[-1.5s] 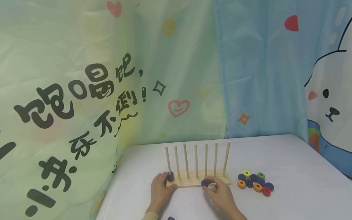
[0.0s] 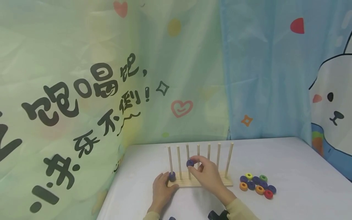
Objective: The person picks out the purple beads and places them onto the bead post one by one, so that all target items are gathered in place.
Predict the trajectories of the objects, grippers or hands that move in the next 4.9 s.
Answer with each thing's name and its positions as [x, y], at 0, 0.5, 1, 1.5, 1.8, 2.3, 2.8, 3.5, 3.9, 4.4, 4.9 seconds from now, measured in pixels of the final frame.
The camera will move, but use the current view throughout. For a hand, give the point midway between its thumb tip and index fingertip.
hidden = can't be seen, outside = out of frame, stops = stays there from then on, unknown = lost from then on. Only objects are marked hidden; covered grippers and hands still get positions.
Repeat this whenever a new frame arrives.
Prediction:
purple bead: [190, 163] [182, 159] [178, 152] [175, 146] [170, 145] [170, 146] [170, 149] [172, 172] stops
right hand: [193, 162] [185, 158] [181, 150] [177, 145] [174, 144] [174, 145] [173, 147] [173, 147] [176, 153] [187, 164] [196, 176]

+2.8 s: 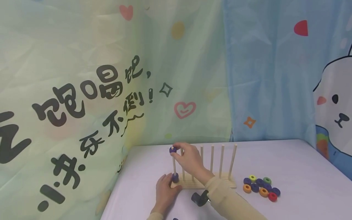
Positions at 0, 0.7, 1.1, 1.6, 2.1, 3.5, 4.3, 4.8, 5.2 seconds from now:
purple bead: [173, 150] [175, 172] stops
right hand: [176, 148] [176, 148] [180, 153] [190, 165] [200, 176] [221, 186] [241, 178] [255, 176] [269, 180]

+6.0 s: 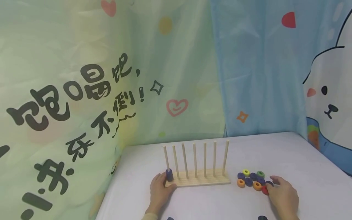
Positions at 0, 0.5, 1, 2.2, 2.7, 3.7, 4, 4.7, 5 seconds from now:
purple bead: [269, 185] [269, 184] [270, 183] [255, 172] [242, 175] [217, 186] [216, 186] [213, 183] [210, 183]
right hand: [271, 178] [275, 182] [272, 181] [257, 170] [243, 173] [219, 182] [218, 183] [215, 181] [212, 181]

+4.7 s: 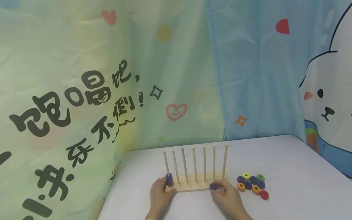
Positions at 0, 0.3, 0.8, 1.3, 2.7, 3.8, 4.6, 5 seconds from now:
purple bead: [213, 186] [210, 187] [201, 185] [195, 179] [181, 160] [169, 148] [165, 150] [165, 151]
right hand: [215, 184] [213, 185] [202, 183] [197, 177] [183, 158] [172, 147] [168, 148] [168, 151]

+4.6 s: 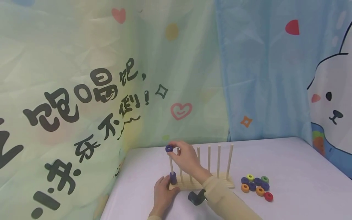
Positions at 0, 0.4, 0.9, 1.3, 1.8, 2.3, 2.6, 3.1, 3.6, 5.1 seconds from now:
purple bead: [169, 149] [169, 150] [172, 171] stops
right hand: [173, 147] [173, 149] [174, 149] [174, 149] [183, 159] [194, 170] [199, 173] [208, 180] [216, 183] [242, 179]

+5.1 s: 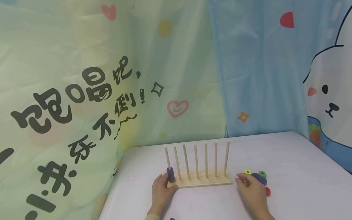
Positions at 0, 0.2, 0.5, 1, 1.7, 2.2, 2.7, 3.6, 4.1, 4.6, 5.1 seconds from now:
purple bead: [263, 181] [263, 181] [263, 181] [263, 181] [264, 180] [267, 181] [269, 180] [258, 175] [248, 175] [231, 179] [222, 185]
right hand: [239, 175] [248, 174] [260, 173] [269, 175] [266, 176] [269, 179] [271, 178] [259, 172] [249, 172] [232, 176] [223, 180]

